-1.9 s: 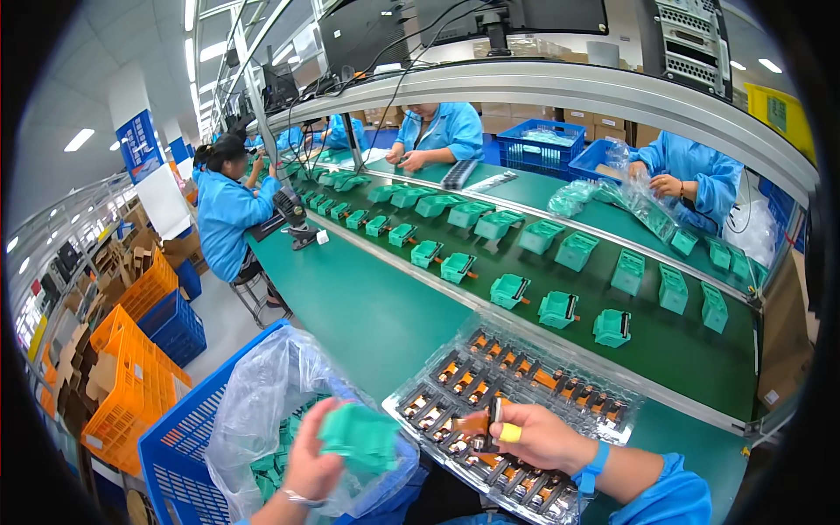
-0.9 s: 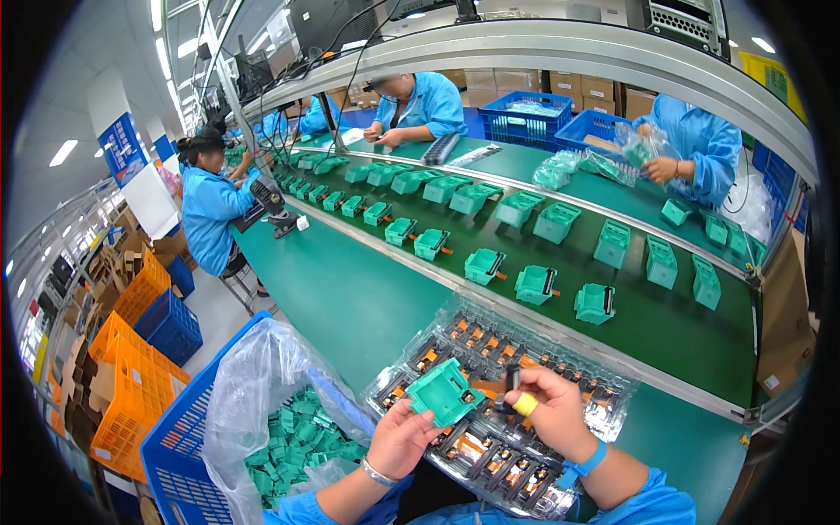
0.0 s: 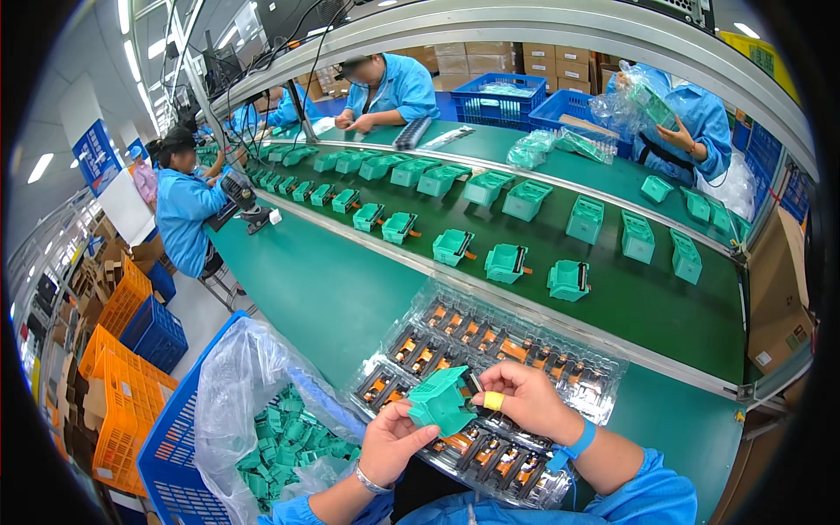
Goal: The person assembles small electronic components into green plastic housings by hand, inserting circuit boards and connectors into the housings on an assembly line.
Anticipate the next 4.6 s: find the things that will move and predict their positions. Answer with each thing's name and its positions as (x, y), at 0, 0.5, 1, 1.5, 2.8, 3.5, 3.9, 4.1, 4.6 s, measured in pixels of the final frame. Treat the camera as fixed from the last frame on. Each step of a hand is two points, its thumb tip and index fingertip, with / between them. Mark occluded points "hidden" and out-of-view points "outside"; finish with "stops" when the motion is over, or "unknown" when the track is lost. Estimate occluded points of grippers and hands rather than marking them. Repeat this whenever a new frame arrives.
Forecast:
green plastic housing: (441, 400) (450, 406) (463, 414) (569, 385) (619, 305) stops
green plastic housing: hidden hidden hidden hidden hidden hidden (260, 424) (288, 426) (479, 435)
black component with orange ribbon cable: (472, 387) (479, 395) (493, 401) (591, 374) (636, 303) stops
black component with orange ribbon cable: hidden hidden hidden hidden hidden hidden (545, 479) (559, 482) (491, 422)
left hand: (432, 430)/(420, 415) (444, 439)/(429, 422) (452, 448)/(439, 428) (437, 428)/(428, 408) (321, 433)/(324, 413) (293, 437)/(289, 413) (250, 433)/(244, 416) (290, 435)/(283, 409) (473, 432)/(472, 398)
right hand: (475, 399)/(480, 386) (478, 407)/(483, 392) (486, 419)/(497, 404) (592, 395)/(596, 390) (636, 414)/(640, 412) (589, 482)/(578, 477) (566, 484)/(554, 482) (569, 482)/(559, 476) (508, 436)/(500, 431)

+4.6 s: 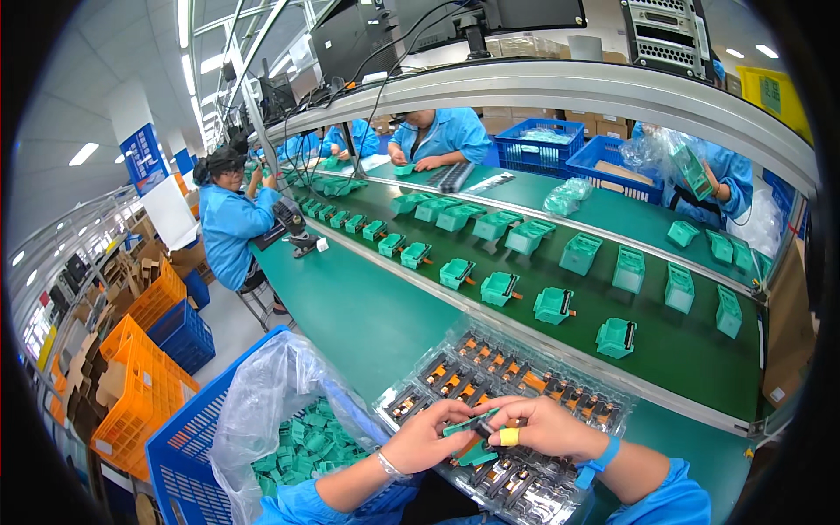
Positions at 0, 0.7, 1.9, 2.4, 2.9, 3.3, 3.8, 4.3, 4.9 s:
green plastic housing: (472, 440) (456, 400) (478, 424) (482, 428) (490, 431) (495, 437) (571, 429) (657, 359) (637, 353)
black component with orange ribbon cable: (482, 425) (533, 382) (510, 407) (513, 412) (515, 419) (521, 426) (595, 422) (673, 358) (650, 351)
left hand: (467, 436)/(471, 407) (446, 417)/(447, 397) (472, 439)/(465, 406) (476, 441)/(466, 407) (484, 446)/(474, 411) (490, 454)/(481, 416) (487, 450)/(489, 419) (382, 435)/(383, 425) (266, 470)/(252, 451)
right hand: (494, 439)/(489, 434) (529, 397)/(532, 384) (514, 421)/(514, 412) (514, 425)/(518, 418) (517, 429)/(522, 419) (518, 437)/(523, 428) (597, 441)/(593, 432) (670, 359)/(672, 359) (631, 453)/(627, 450)

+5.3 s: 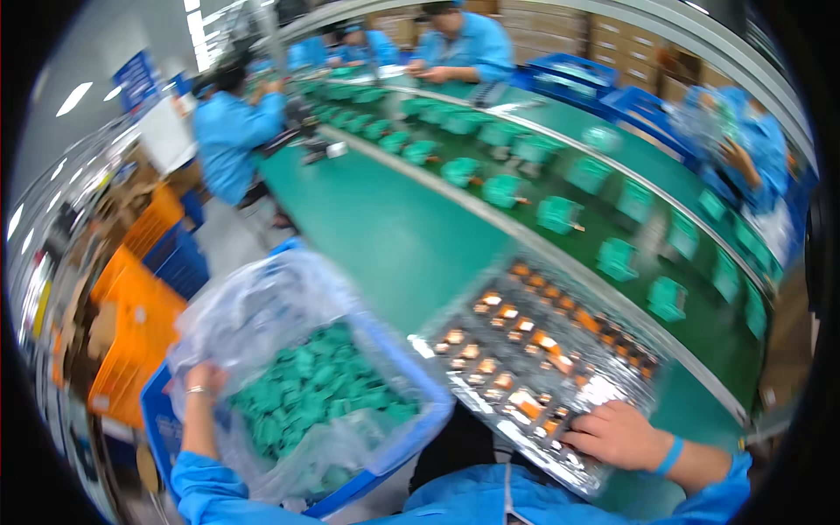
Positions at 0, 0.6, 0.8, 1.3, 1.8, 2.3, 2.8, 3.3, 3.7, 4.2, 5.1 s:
green plastic housing: hidden hidden hidden hidden (265, 392) (443, 347) (499, 353) (513, 368) (515, 374) (521, 384) (571, 402)
black component with orange ribbon cable: hidden hidden hidden (575, 444) (581, 409) (591, 345) (567, 356) (557, 360) (551, 366) (551, 377) (601, 402)
clear plastic bag liner: (299, 374) (305, 368) (302, 363) (325, 361) stops
left hand: (244, 347)/(246, 344) (185, 294)/(169, 292) (201, 314)/(191, 302) (278, 388)/(265, 374) (266, 400)/(257, 383) (432, 359)/(440, 339) (487, 376)/(481, 360) (503, 398)/(493, 378) (505, 403)/(496, 385) (512, 414)/(501, 399) (528, 433)/(536, 399)
right hand: (585, 445)/(574, 438) (585, 446)/(569, 433) (588, 444)/(572, 431) (592, 438)/(581, 427) (589, 416)/(591, 406) (583, 356)/(588, 349) (561, 373)/(569, 355) (552, 379)/(560, 364) (546, 381)/(552, 371) (544, 390)/(553, 375) (597, 425)/(602, 416)

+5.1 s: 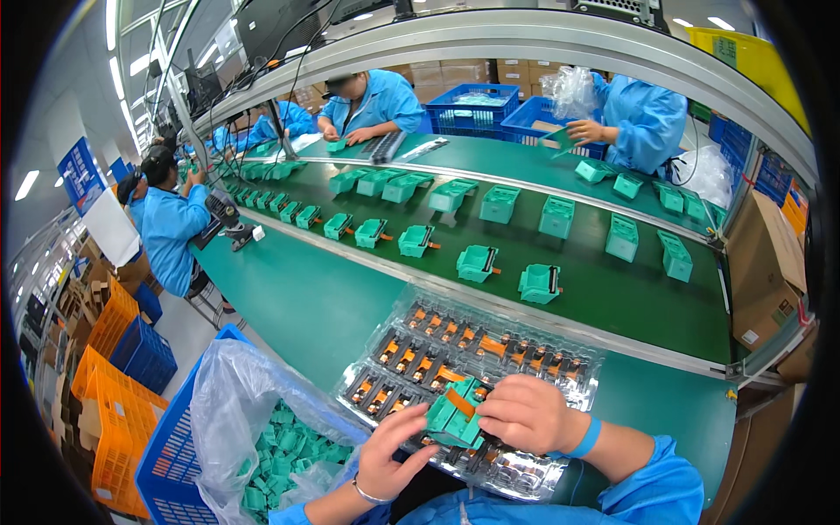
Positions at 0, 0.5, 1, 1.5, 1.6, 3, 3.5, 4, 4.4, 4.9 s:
green plastic housing: (455, 415) (608, 297) (596, 296) (567, 302) stops
green plastic housing: hidden hidden hidden hidden hidden (267, 459) (385, 423) (400, 411) (393, 410) (410, 421)
black component with orange ribbon cable: (476, 408) (625, 296) (612, 293) (583, 299) stops
black component with orange ribbon cable: hidden hidden hidden hidden hidden hidden (441, 376) (468, 355) (445, 393) (437, 402)
clear plastic bag liner: (273, 433) (273, 433) (273, 433) (287, 443) (282, 440) stops
left hand: (436, 452)/(424, 419) (414, 433)/(404, 410) (275, 461)/(263, 449) (188, 434)/(177, 407) (160, 415)/(146, 391) (258, 462)/(256, 452) (373, 440)/(362, 415) (389, 434)/(372, 409) (394, 434)/(368, 407) (413, 445)/(386, 415)
right hand: (493, 429)/(489, 420) (621, 300)/(630, 297) (605, 292)/(613, 278) (510, 392)/(506, 383) (506, 397)/(501, 390) (454, 386)/(443, 374) (432, 391)/(449, 378) (468, 376)/(467, 351) (453, 407)/(452, 390) (446, 415)/(449, 402)

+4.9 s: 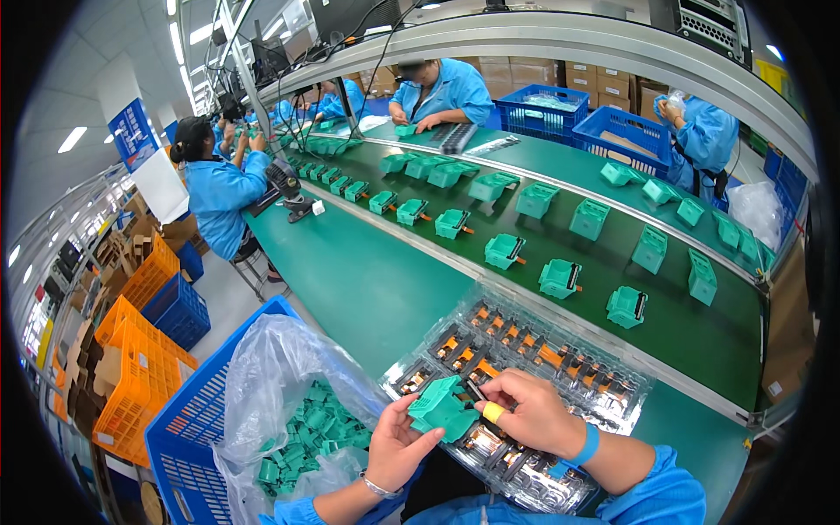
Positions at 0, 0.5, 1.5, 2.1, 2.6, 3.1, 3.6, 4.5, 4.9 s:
green plastic housing: (442, 408) (446, 415) (466, 426) (653, 315) (647, 314) (619, 313) stops
black component with orange ribbon cable: (475, 392) (475, 399) (496, 415) (671, 316) (663, 312) (634, 311) stops
clear plastic bag liner: (302, 413) (302, 413) (302, 413) (302, 413) (312, 426) (289, 402) (290, 386) (276, 402) (280, 425)
left hand: (440, 433)/(420, 398) (443, 436)/(426, 401) (455, 457)/(431, 403) (344, 431)/(339, 413) (263, 436)/(223, 403) (181, 349)/(175, 325) (237, 307)/(215, 295) (167, 322)/(165, 316) (357, 459)/(345, 440)
right hand: (482, 407)/(487, 393) (479, 411)/(484, 401) (505, 424)/(507, 411) (668, 323)/(674, 321) (663, 313)/(665, 314) (478, 412)/(457, 387) (352, 389)/(343, 363) (342, 402)/(352, 373) outside

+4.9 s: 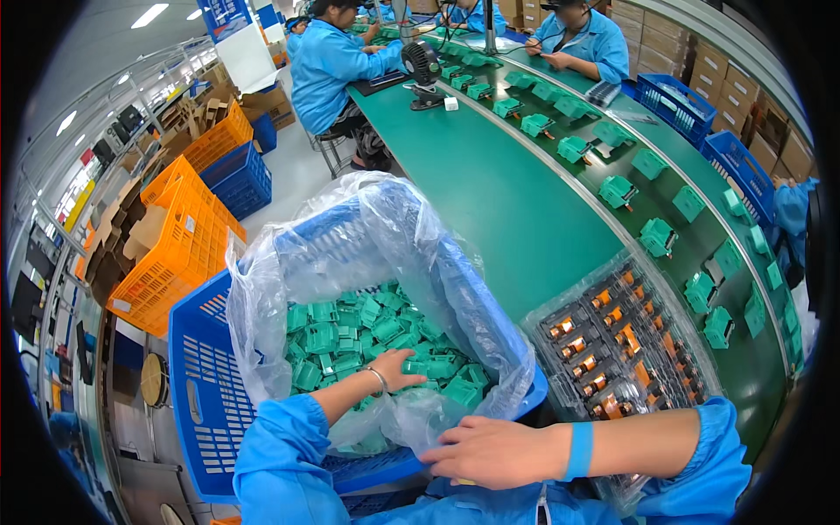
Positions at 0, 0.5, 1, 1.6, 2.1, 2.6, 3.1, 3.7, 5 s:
green plastic housing: hidden (369, 325) (570, 337) (620, 355) (628, 379) (627, 389) (635, 401) (738, 352) (714, 329)
black component with orange ribbon cable: hidden hidden hidden (641, 438) (689, 378) (663, 378) (656, 395) (752, 361) (726, 331)
left hand: (419, 377)/(411, 352) (368, 330)/(370, 311) (542, 341)/(552, 322) (598, 367)/(595, 343) (603, 397)/(597, 363) (602, 404)/(598, 370) (609, 418)/(609, 383) (600, 392)/(604, 365) (357, 396)/(367, 381)
right hand: (462, 483)/(447, 467) (660, 507)/(657, 486) (691, 446)/(693, 439) (630, 445)/(628, 438) (664, 398)/(672, 383) (643, 393)/(646, 385) (635, 407)/(639, 394) (742, 360)/(745, 362) (670, 384)/(672, 378)

